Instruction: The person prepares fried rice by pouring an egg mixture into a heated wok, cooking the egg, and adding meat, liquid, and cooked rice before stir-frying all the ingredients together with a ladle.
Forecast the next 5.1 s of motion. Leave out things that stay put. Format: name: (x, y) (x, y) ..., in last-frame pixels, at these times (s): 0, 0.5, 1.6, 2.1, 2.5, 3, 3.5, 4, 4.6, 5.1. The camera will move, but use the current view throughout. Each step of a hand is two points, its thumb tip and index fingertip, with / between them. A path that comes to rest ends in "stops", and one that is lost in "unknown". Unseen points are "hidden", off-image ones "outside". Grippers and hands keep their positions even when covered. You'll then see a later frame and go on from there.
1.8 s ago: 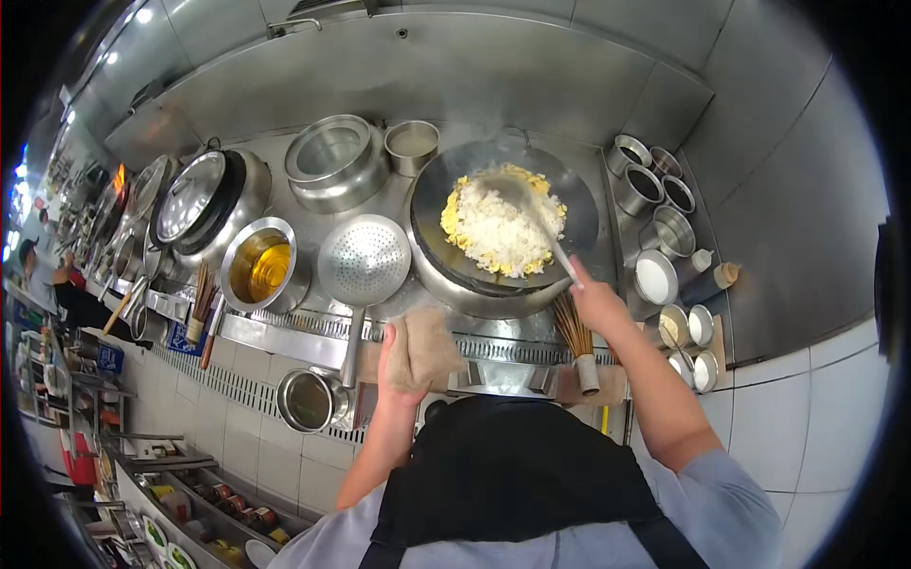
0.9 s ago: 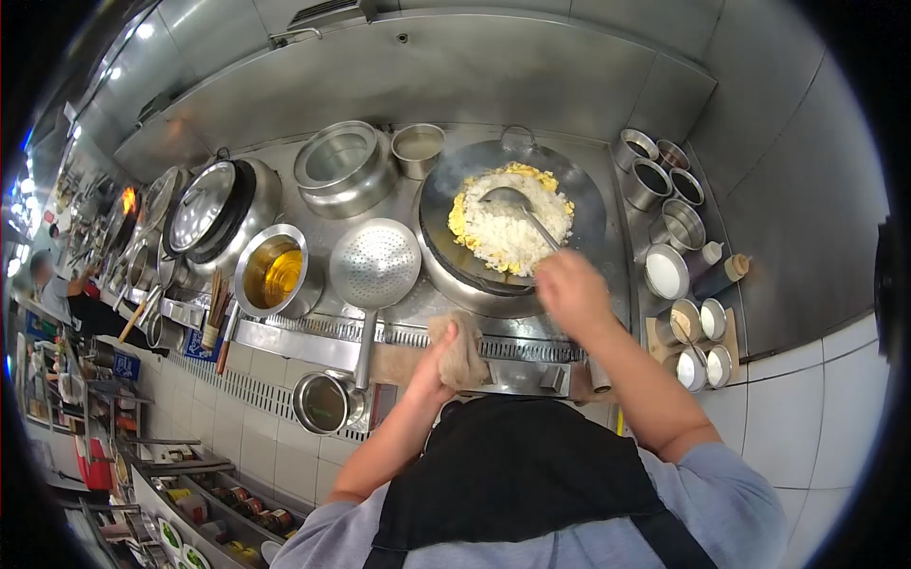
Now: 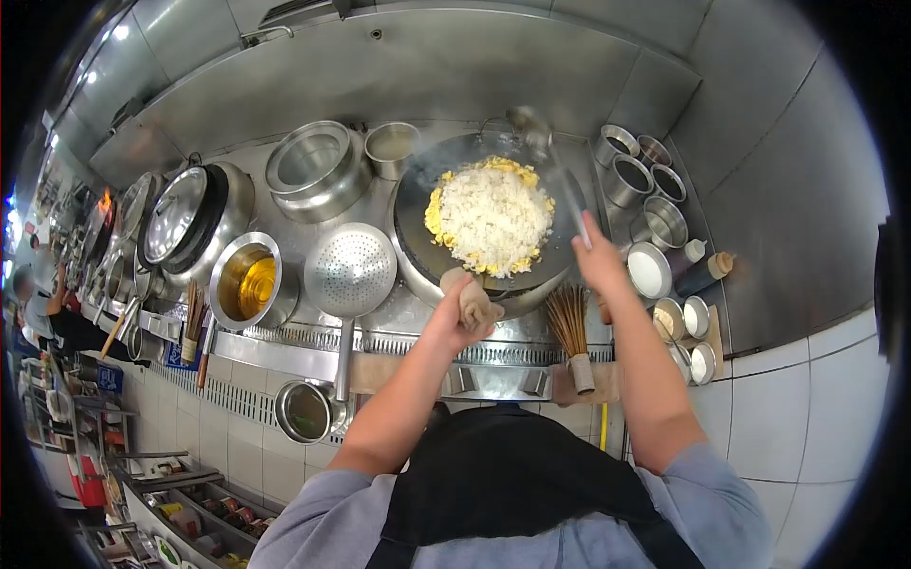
long metal ladle with wooden handle: (562, 178) (552, 279) (522, 289) (472, 173) (477, 160) (469, 177) (570, 177) (539, 202) (546, 156) (531, 163)
black wok with egg fried rice: (490, 212) (490, 243) (481, 221) (481, 214) stops
beige cloth: (474, 303) (490, 344) (474, 298) (437, 371) (427, 368) (468, 313) (479, 308) stops
left hand: (470, 282)/(482, 293) (484, 315)/(491, 325) (472, 277)/(480, 290) (436, 341)/(455, 355) (428, 340)/(446, 348) (450, 282)/(477, 299) (470, 277)/(488, 295) (469, 280)/(487, 296) (467, 281)/(486, 298) (464, 271)/(487, 291)
right hand: (582, 243)/(589, 210) (624, 375)/(619, 334) (614, 326)/(565, 307) (481, 39)/(514, 86) (475, 49)/(505, 76) (468, 113)/(480, 131) (580, 85)/(603, 109) (574, 134)/(580, 155) (598, 90)/(596, 107) (530, 65)/(539, 74)

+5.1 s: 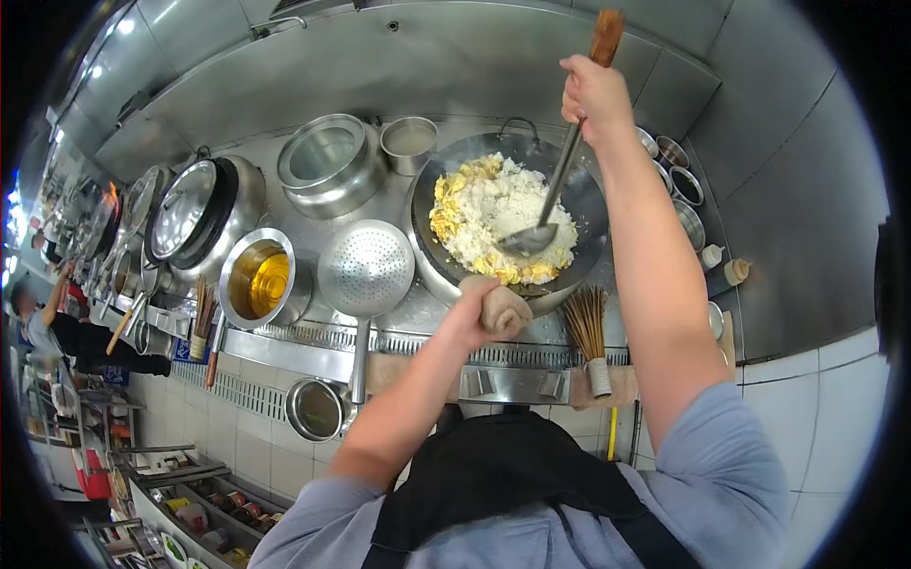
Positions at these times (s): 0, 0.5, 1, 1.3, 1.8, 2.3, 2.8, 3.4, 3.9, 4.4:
long metal ladle with wooden handle: (562, 168) (541, 208) (582, 186) (560, 197) (569, 186) (579, 160) (553, 179) (587, 178) (551, 178) (512, 162)
black wok with egg fried rice: (510, 213) (501, 236) (505, 265) (503, 254) (500, 268) (504, 232) (506, 215) (518, 214) (506, 212) (503, 211)
beige cloth: (501, 309) (499, 351) (485, 406) (491, 383) (483, 412) (498, 334) (506, 303) (497, 264) (502, 307) (507, 307)
left hand: (487, 275)/(510, 295) (487, 332)/(502, 338) (481, 361)/(502, 377) (484, 355)/(501, 369) (481, 376)/(494, 380) (491, 308)/(505, 314) (496, 273)/(511, 284) (500, 240)/(514, 248) (486, 282)/(497, 287) (494, 284)/(500, 285)
right hand: (564, 66)/(573, 76) (565, 106)/(574, 123) (611, 62)/(622, 83) (583, 87)/(587, 107) (596, 44)/(601, 61) outside/(646, 16) (555, 67)/(576, 90) (595, 49)/(593, 61) (564, 98)/(570, 113) (509, 58)/(518, 77)

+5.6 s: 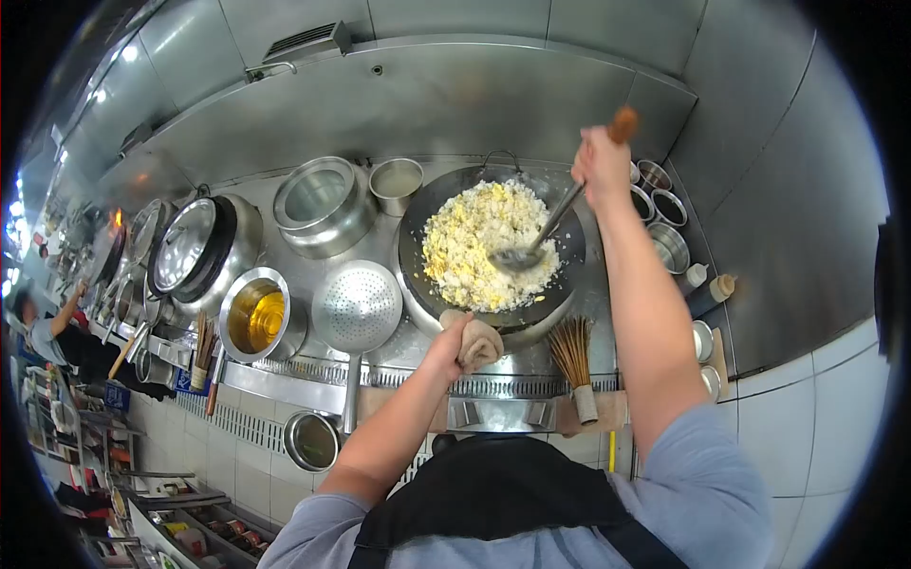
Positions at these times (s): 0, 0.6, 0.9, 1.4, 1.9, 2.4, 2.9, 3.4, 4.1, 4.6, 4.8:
long metal ladle with wooden handle: (561, 209) (505, 213) (498, 230) (517, 239) (520, 259) (511, 260) (510, 247) (548, 197) (487, 197) (485, 222) (480, 214)
black wok with egg fried rice: (491, 246) (477, 262) (478, 267) (480, 296) (479, 295) (477, 271) (479, 275) (485, 250) stops
beige cloth: (477, 343) (484, 367) (483, 372) (467, 423) (471, 428) (481, 368) (477, 380) (483, 350) (441, 414) (430, 417) (442, 401)
left hand: (468, 311)/(482, 327) (469, 344)/(492, 347) (470, 346)/(490, 353) (468, 389)/(483, 402) (461, 398)/(481, 401) (465, 347)/(481, 354) (467, 353)/(480, 364) (477, 316)/(489, 328) (443, 385)/(455, 392) (429, 389)/(442, 391) (436, 373)/(452, 380)
right hand: (584, 132)/(593, 145) (519, 131)/(525, 138) (516, 124)/(523, 138) (538, 138)/(551, 160) (548, 129)/(565, 157) (509, 146)/(519, 165) (521, 132)/(531, 155) (646, 61)/(642, 100) (488, 116)/(505, 132) (490, 125)/(501, 134) (511, 147)/(514, 166)

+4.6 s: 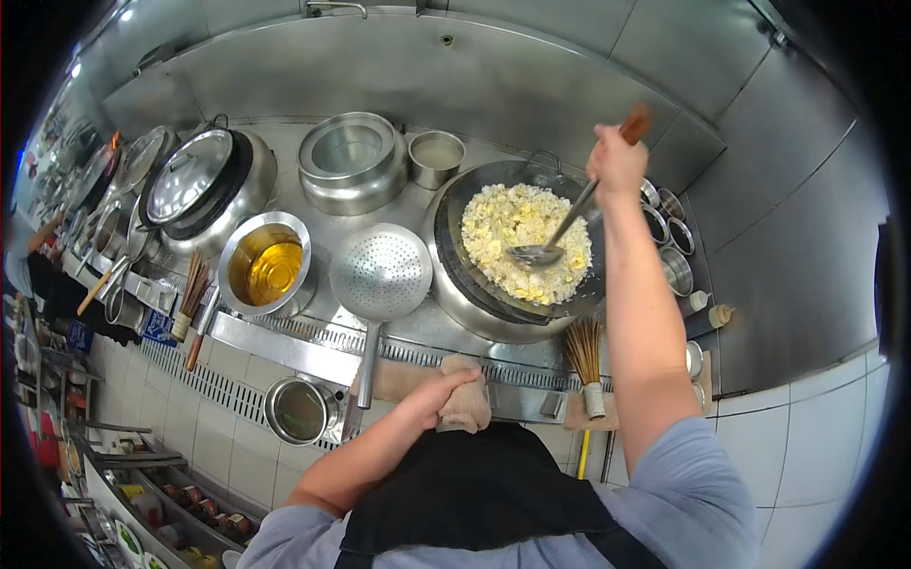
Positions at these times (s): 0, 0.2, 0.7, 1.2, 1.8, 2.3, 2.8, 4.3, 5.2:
long metal ladle with wooden handle: (574, 212) (560, 204) (616, 223) (595, 236) (631, 255) (591, 264) (605, 252) (606, 214) (638, 236)
black wok with egg fried rice: (530, 239) (530, 239) (530, 239) (535, 252) (531, 271) (525, 263) (519, 278) (529, 244) (529, 244)
beige cloth: (464, 397) (481, 381) (521, 333) (527, 349) (518, 380) (524, 365) (496, 407) (444, 387) (434, 391)
left hand: (471, 367)/(477, 372) (482, 351)/(491, 361) (515, 299)/(531, 321) (520, 320)/(540, 336) (511, 347)/(532, 358) (518, 347)/(536, 360) (492, 381)/(505, 383) (458, 384)/(432, 364) (517, 438)/(517, 420)
right hand: (602, 128)/(609, 139) (603, 152)/(604, 170) (646, 130)/(656, 153) (621, 176)/(625, 189) (667, 160)/(671, 181) (644, 174)/(650, 190) (645, 176)/(650, 196) (636, 150)/(645, 172) (674, 175)/(687, 197)

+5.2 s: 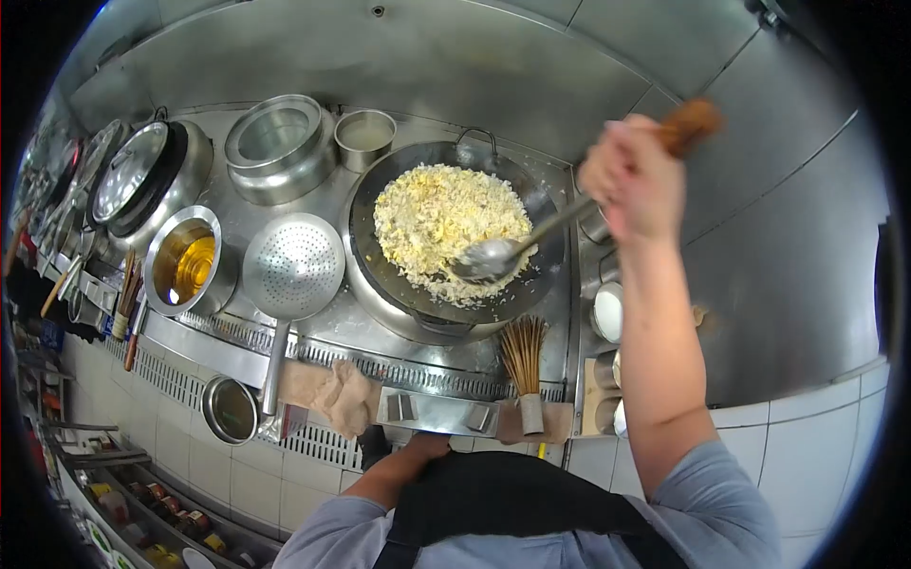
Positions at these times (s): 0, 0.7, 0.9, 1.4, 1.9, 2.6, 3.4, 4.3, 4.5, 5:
long metal ladle with wooden handle: (555, 222) (580, 226) (544, 216) (545, 191) (479, 184) (498, 210) (493, 214) (524, 185) (537, 138) (486, 175)
beige cloth: (346, 397) (346, 397) (346, 397) (346, 397) (346, 397) (346, 397) (346, 397) (350, 387) (345, 403) (315, 384)
left hand: (452, 446)/(453, 426) (450, 448)/(448, 429) (448, 448)/(446, 432) (393, 446)/(382, 446) (392, 455)/(383, 456) (443, 440)/(447, 428) (440, 441)/(440, 434) (361, 402)/(341, 376) (335, 383)/(333, 374) (268, 356)/(322, 336)
right hand: (613, 132)/(633, 166) (659, 141)/(665, 174) (608, 138)/(616, 164) (574, 85)/(593, 114) (534, 97)/(545, 120) (554, 114)/(571, 141) (537, 113)/(556, 137) (589, 101)/(592, 116) (611, 81)/(610, 97) (494, 69)/(507, 81)

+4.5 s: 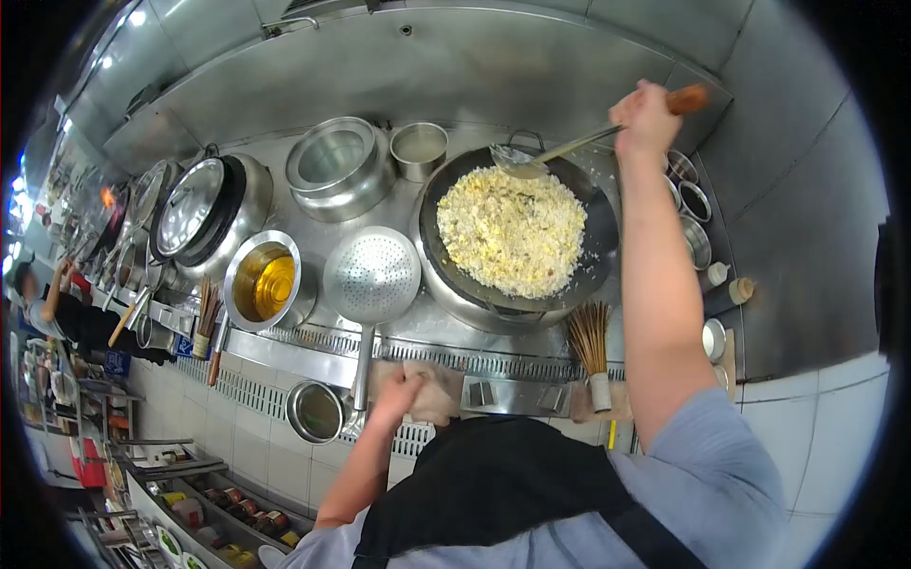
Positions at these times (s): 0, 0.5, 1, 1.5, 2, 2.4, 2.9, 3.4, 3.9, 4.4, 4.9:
long metal ladle with wooden handle: (578, 142) (540, 184) (529, 226) (583, 218) (595, 233) (556, 241) (570, 235) (589, 224) (586, 229) (621, 190) (564, 205)
black wok with egg fried rice: (518, 229) (518, 229) (518, 229) (517, 231) (520, 230) (507, 246) (509, 266) (507, 297) (513, 291) (515, 246) (491, 234)
beige cloth: (430, 394) (406, 377) (443, 363) (497, 339) (501, 318) (508, 347) (491, 376) (470, 417) (484, 403) (497, 337) (456, 395)
left hand: (422, 375)/(418, 368) (364, 356)/(412, 334) (429, 338)/(448, 336) (480, 309)/(507, 321) (499, 291)/(512, 309) (494, 332)/(516, 341) (484, 351)/(502, 365) (469, 374)/(490, 384) (482, 361)/(495, 371) (491, 315)/(504, 324) (459, 362)/(471, 375)
right hand: (634, 81)/(634, 96) (532, 90)/(545, 99) (529, 138)/(551, 159) (587, 139)/(603, 154) (604, 130)/(618, 148) (580, 129)/(589, 149) (592, 149)/(599, 171) (652, 98)/(650, 128) (649, 67)/(649, 94) (715, 2)/(732, 50) (587, 118)/(604, 139)

